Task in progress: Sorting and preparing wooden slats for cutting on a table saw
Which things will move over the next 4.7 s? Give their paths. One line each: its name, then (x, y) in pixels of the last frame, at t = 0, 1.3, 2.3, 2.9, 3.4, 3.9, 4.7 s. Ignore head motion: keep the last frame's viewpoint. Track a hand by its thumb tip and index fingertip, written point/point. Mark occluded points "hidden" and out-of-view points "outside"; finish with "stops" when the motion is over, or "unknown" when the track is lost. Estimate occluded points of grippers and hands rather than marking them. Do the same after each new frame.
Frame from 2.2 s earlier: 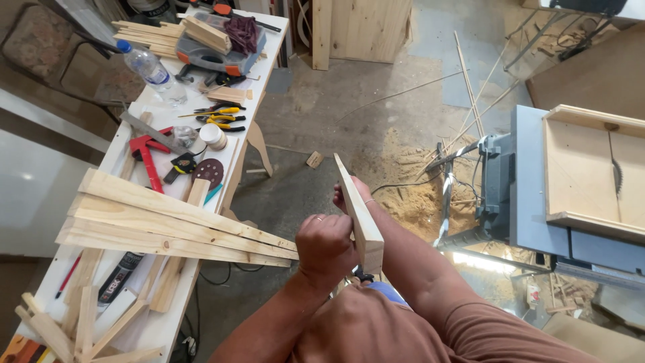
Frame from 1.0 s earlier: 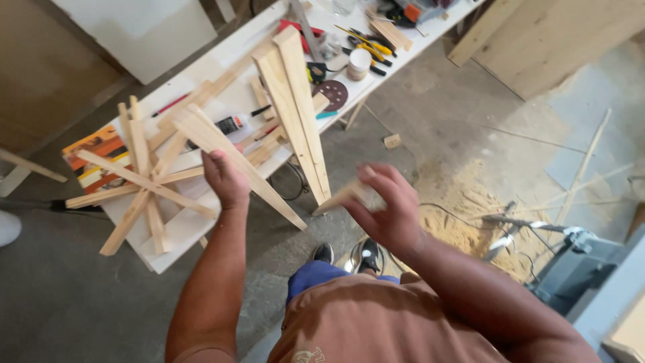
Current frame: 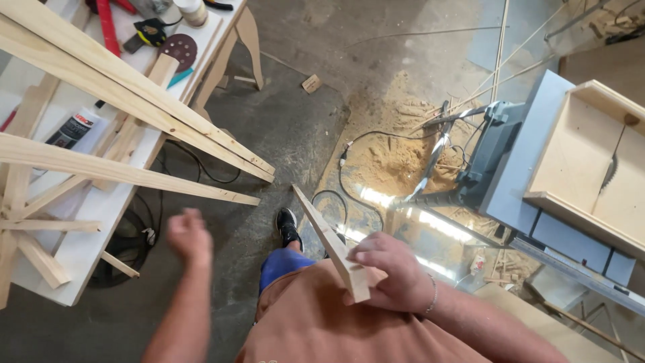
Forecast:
tapered wooden slat: (331, 242) (302, 238) (99, 194) (100, 195) (91, 189) stops
tapered wooden slat: (136, 106) (136, 106) (136, 106) (136, 106) (269, 167) (310, 220) (312, 232)
left hand: (189, 209)/(195, 220) (308, 240)/(304, 220) (109, 198)/(113, 199) (118, 199)/(122, 201) (119, 205)/(125, 209) (223, 212)/(222, 222) (327, 246)/(303, 219)
right hand: (345, 302)/(357, 258) (343, 322)/(341, 269) (31, 84)/outside (31, 93)/outside (249, 182)/(254, 149) (326, 279)/(321, 251) (311, 299)/(321, 262)

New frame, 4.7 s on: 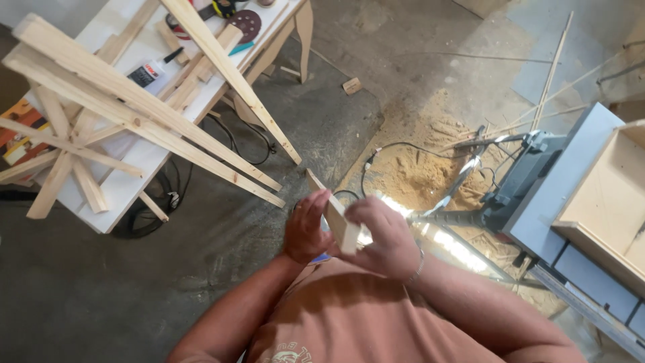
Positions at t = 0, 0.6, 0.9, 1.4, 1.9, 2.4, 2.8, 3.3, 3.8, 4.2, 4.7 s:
tapered wooden slat: (333, 212) (214, 107) (189, 86) (195, 80) (182, 65) stops
tapered wooden slat: (232, 76) (232, 76) (232, 76) (219, 50) (333, 161) (335, 200) (341, 197) (348, 183) (347, 131) (277, 89) (199, 51)
left hand: (347, 224)/(329, 193) (178, 63)/(161, 60) (100, 7)/outside outside (225, 103)/(218, 106) (343, 208)/(331, 200) (351, 207)/(342, 204) (379, 211)/(390, 177) (370, 157)/(360, 99) (272, 95)/(258, 82) (203, 149)/(204, 148)
right hand: (331, 253)/(348, 220) (231, 76)/(230, 37) outside outside (351, 170)/(359, 162) (374, 237)/(368, 226) (387, 233)/(386, 225) (395, 214)/(393, 205) (354, 133)/(357, 114) (261, 79)/(261, 68) outside

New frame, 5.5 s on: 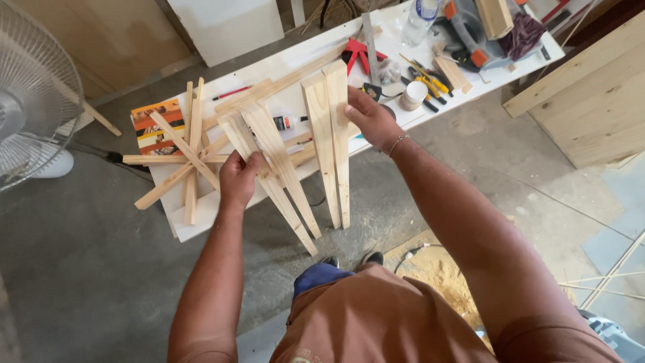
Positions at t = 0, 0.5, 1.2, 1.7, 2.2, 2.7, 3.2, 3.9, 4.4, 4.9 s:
tapered wooden slat: (266, 179) (272, 190) (268, 184) (272, 179) (307, 230) (387, 167) (396, 151) (344, 168) (347, 205) (347, 210)
maroon rag: (523, 35) (523, 35) (523, 35) (523, 35) (523, 35) (532, 20) (544, 48) (416, 209) (421, 255) (422, 266)
left hand: (255, 155)/(253, 148) (266, 165)/(257, 149) (260, 159)/(257, 145) (256, 164)/(255, 151) (364, 238)/(353, 222) (452, 146)/(449, 153) (473, 121)/(462, 131) (387, 173)/(420, 177) (354, 203)/(393, 215) (346, 208)/(386, 218)
right hand: (343, 108)/(343, 87) (315, 193)/(299, 183) (307, 203)/(307, 193) (304, 190)/(306, 161) (385, 224)/(368, 177) (518, 33)/(540, 8) (551, 46)/(551, 40) (420, 208)/(429, 201) (424, 260)/(429, 256) (422, 268)/(425, 267)

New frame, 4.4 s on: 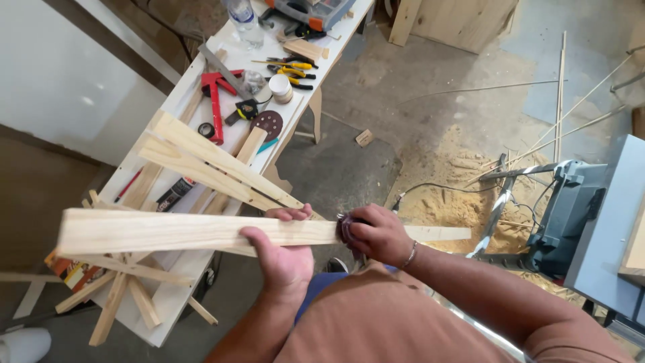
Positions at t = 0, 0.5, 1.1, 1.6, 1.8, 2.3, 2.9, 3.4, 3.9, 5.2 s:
tapered wooden slat: (201, 238) (201, 238) (201, 238) (201, 238) (201, 238) (201, 238) (201, 238) (201, 238) (209, 226) (252, 216)
tapered wooden slat: (257, 233) (257, 240) (229, 232) (237, 223) (241, 203) (309, 185) (258, 161) (234, 160) (229, 178) (263, 210)
tapered wooden slat: (217, 184) (217, 184) (217, 184) (217, 184) (217, 184) (217, 184) (217, 184) (217, 184) (217, 184) (246, 213)
tapered wooden slat: (230, 166) (230, 166) (230, 166) (230, 166) (230, 166) (230, 166) (230, 166) (230, 166) (230, 166) (265, 208)
maroon rag: (349, 231) (350, 242) (311, 238) (407, 176) (382, 120) outside outside stops
left hand: (237, 237)/(285, 221) (230, 246)/(280, 228) (216, 243)/(270, 220) (223, 240)/(253, 211) (250, 204)/(267, 189) (299, 196)/(304, 192) (283, 159)/(284, 156) (178, 222)/(117, 239) (169, 206)/(167, 202) (231, 237)/(223, 203)
right hand: (348, 237)/(350, 230) (343, 247)/(349, 243) (310, 250)/(312, 242) (408, 158)/(405, 162) (377, 106)/(380, 110) outside (276, 168)/(241, 137) (220, 151)/(209, 126) (197, 160)/(202, 144) (255, 250)/(247, 199)

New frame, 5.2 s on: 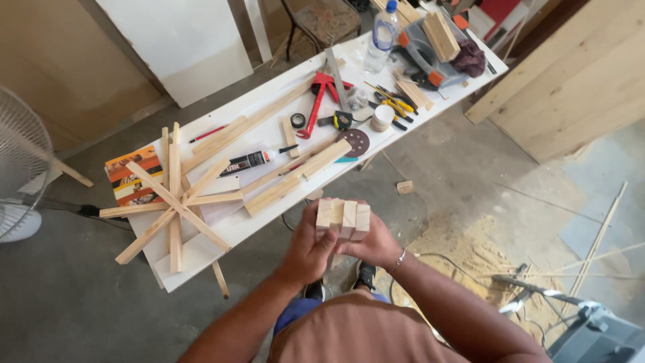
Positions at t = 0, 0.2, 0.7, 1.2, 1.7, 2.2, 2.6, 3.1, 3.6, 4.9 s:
tapered wooden slat: (324, 217) (323, 226) (322, 228) (366, 234) (367, 291) outside outside outside outside outside
tapered wooden slat: (361, 222) (366, 228) (368, 230) (409, 219) (418, 267) outside outside outside outside outside
tapered wooden slat: (337, 215) (338, 225) (336, 226) (379, 227) (381, 280) outside outside outside outside outside
tapered wooden slat: (349, 218) (351, 224) (348, 226) (388, 221) (386, 266) outside outside outside outside outside
left hand: (337, 234)/(334, 199) (338, 250)/(342, 198) (356, 257)/(355, 212) (409, 253)/(391, 209) (378, 294)/(385, 269) outside/(473, 354) outside outside outside outside
right hand: (330, 252)/(339, 202) (336, 252)/(343, 221) (336, 257)/(347, 208) (361, 244)/(402, 220) (408, 325)/(443, 281) outside outside outside outside outside

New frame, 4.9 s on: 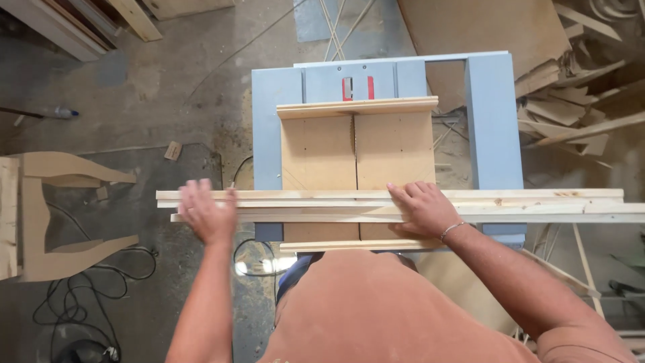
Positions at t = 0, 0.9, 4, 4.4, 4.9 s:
tapered wooden slat: (403, 218) (354, 221) hidden hidden hidden
tapered wooden slat: (393, 194) (352, 201) hidden hidden hidden
tapered wooden slat: (403, 210) (353, 215) hidden hidden hidden
tapered wooden slat: (393, 202) (353, 207) hidden hidden hidden
left hand: (231, 191)/(206, 180) (185, 204)/(186, 200) outside outside outside
right hand: (396, 229)/(388, 187) (349, 233)/(355, 190) unknown

